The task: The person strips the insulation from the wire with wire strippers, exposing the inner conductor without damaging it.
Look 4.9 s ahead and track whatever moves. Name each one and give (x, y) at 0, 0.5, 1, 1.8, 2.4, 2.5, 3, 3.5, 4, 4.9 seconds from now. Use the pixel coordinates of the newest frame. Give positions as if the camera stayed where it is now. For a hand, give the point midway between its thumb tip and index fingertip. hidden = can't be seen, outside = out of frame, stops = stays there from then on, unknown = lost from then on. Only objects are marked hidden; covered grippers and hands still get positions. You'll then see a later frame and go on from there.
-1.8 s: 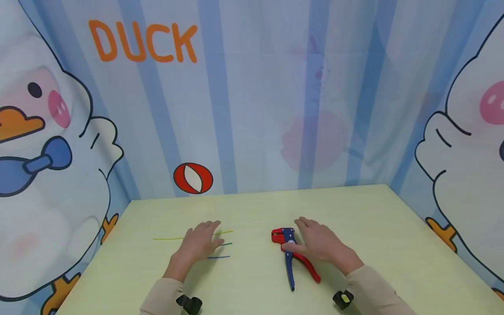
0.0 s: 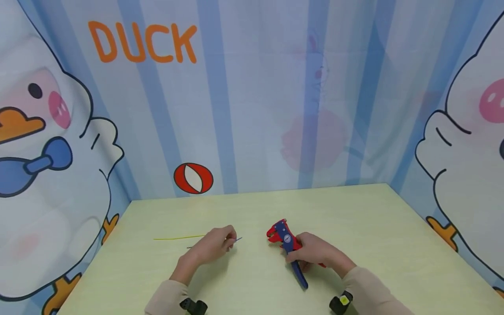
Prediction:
red and blue wire stripper: (290, 246) (278, 249) (281, 248) stops
short blue wire: (235, 241) (242, 233) (246, 230) (252, 232) stops
left hand: (235, 236) (242, 228) (245, 227) (251, 228) stops
right hand: (284, 248) (266, 251) (268, 250) (267, 253) (267, 254) (267, 254) (267, 255) (267, 254) stops

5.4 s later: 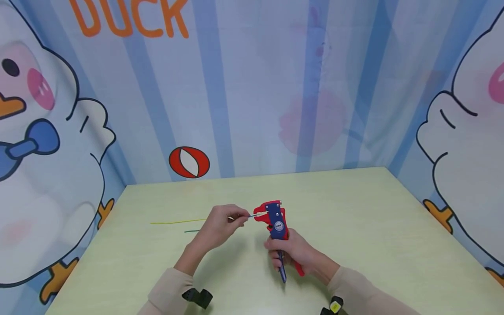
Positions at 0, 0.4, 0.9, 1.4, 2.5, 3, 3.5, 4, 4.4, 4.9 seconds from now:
short blue wire: (250, 216) (248, 214) (226, 232) (218, 242) (217, 243) (217, 243) (217, 243) (217, 243) (217, 243) hidden
green wire: hidden hidden hidden hidden (219, 230) (219, 224) (225, 219) (234, 222) (237, 220) (241, 221)
left hand: (250, 214) (246, 213) (228, 225) (220, 236) (221, 221) (223, 219) (234, 213) (243, 215) (244, 216) (247, 217)

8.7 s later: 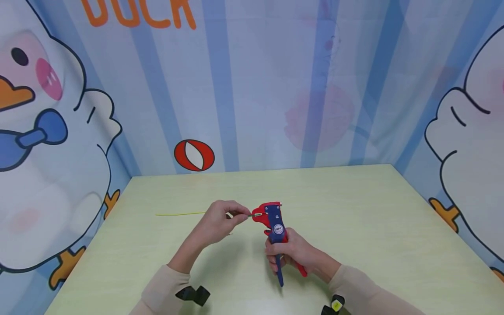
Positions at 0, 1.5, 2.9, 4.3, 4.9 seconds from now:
red and blue wire stripper: (279, 237) (282, 234) (290, 234) stops
green wire: (243, 216) (243, 216) (224, 221) (191, 237) (191, 237)
left hand: (250, 212) (249, 213) (227, 218) (222, 206) (220, 204)
right hand: (265, 242) (265, 238) (277, 237) stops

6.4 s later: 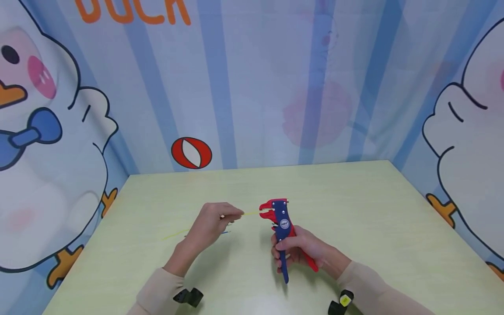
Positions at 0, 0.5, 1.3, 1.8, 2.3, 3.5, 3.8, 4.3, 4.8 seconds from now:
long yellow wire: (206, 223) (211, 225) (215, 225) stops

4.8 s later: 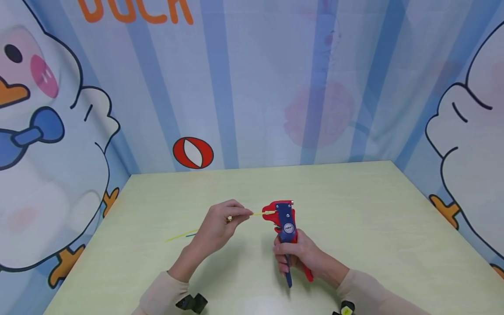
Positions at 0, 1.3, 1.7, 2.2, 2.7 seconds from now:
long yellow wire: (217, 222) (219, 223) (218, 223) (204, 218) (193, 216)
left hand: (251, 213) (251, 214) (251, 213) (239, 208) (225, 207)

